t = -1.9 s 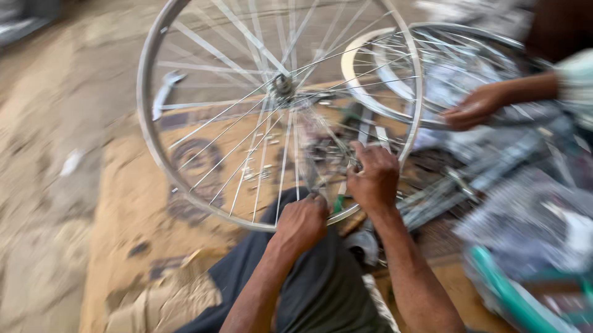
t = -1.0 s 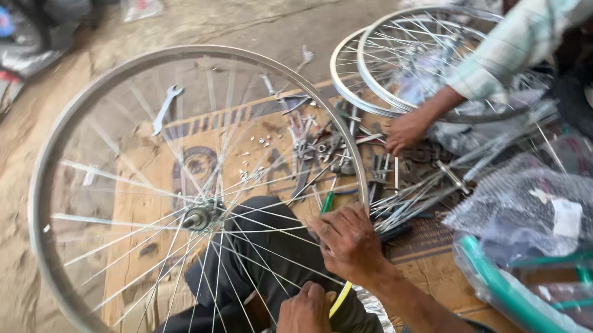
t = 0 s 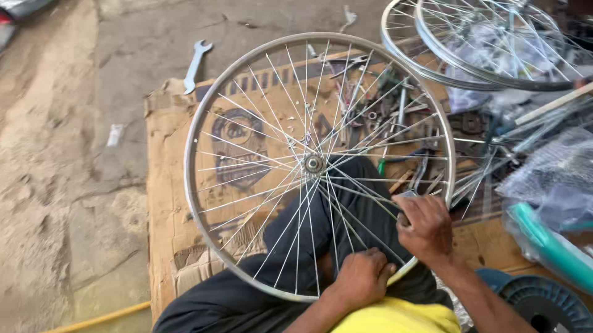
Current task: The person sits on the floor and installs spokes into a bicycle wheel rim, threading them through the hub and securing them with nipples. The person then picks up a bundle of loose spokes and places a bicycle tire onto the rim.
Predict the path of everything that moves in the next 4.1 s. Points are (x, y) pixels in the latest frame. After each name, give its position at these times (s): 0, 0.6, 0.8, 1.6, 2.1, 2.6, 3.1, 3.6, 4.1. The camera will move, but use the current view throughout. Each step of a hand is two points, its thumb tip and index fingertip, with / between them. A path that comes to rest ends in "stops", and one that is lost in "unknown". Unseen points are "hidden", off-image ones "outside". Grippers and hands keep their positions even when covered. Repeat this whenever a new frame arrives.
silver spoked bicycle wheel: (317, 165) (332, 168) (352, 156) (497, 46) (494, 62) stops
hub with bundle of loose spokes: (502, 153) (502, 153) (502, 153) (502, 153) (502, 153) (502, 153) (495, 163) (491, 161) (529, 166)
left hand: (392, 275)/(381, 276) (394, 270)/(379, 271) (401, 273)/(383, 271) (412, 227)/(407, 220) (405, 226)/(400, 221) (408, 228)/(402, 221) (407, 223)/(400, 220) (407, 223)/(399, 218) (414, 209)/(408, 205)
right hand: (404, 218)/(397, 200) (396, 220)/(387, 197) (405, 213)/(399, 193) (483, 118)/(498, 103) (478, 138)/(488, 130) (454, 201)/(438, 179) (514, 134)/(554, 143) (510, 144)/(527, 139) (538, 139)/(552, 133)

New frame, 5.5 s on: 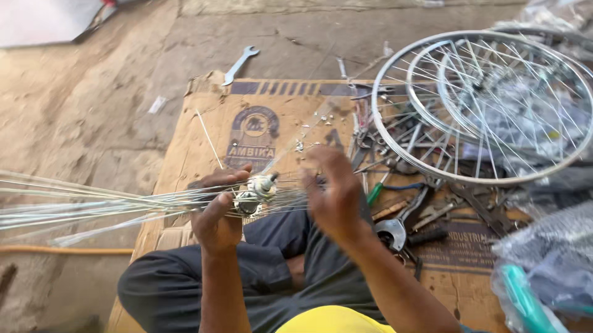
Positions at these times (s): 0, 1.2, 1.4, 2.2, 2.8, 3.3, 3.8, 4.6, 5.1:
hub with bundle of loose spokes: (254, 194) (240, 215) (223, 204) (191, 182) (214, 204) (224, 203) stops
black bicycle tire with rim: hidden outside outside outside outside outside outside outside (40, 177)
left hand: (226, 200)/(231, 180) (207, 199)/(209, 175) (187, 180)/(188, 162) (145, 172)/(143, 169) (171, 209)/(170, 209) (168, 218)/(165, 221) (163, 251)/(147, 244) outside (13, 222)/(20, 170)
right hand: (300, 179)/(303, 166) (207, 176)/(196, 158) (248, 194)/(226, 176) (253, 233)/(246, 220) (272, 197)/(262, 189) (270, 203)/(260, 186) (211, 234)/(205, 209) outside/(38, 332) (183, 230)/(185, 211)

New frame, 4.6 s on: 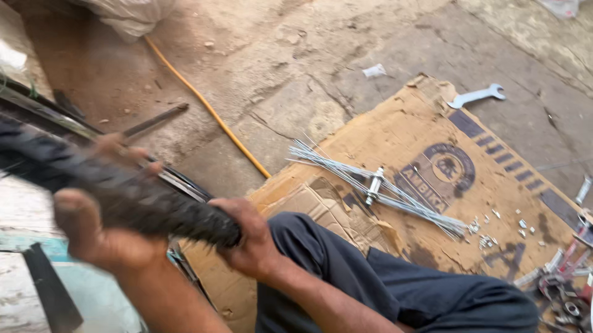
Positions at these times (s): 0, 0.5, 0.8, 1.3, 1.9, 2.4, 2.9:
black bicycle tire with rim: (116, 185) (281, 70) (342, 109) (377, 157) (376, 156) (375, 157) (370, 157)
left hand: (85, 195)/(79, 148) (401, 175)/(377, 95) (289, 152)/(332, 132) (326, 215)/(335, 214) (318, 200)/(310, 182) (309, 199)/(309, 196) (258, 167)/(262, 173)
right hand: (220, 233)/(216, 200) (351, 204)/(364, 188) (430, 209)/(444, 198) (436, 233)/(438, 209) (461, 231)/(481, 214) (378, 243)/(388, 227) (365, 254)/(374, 227)

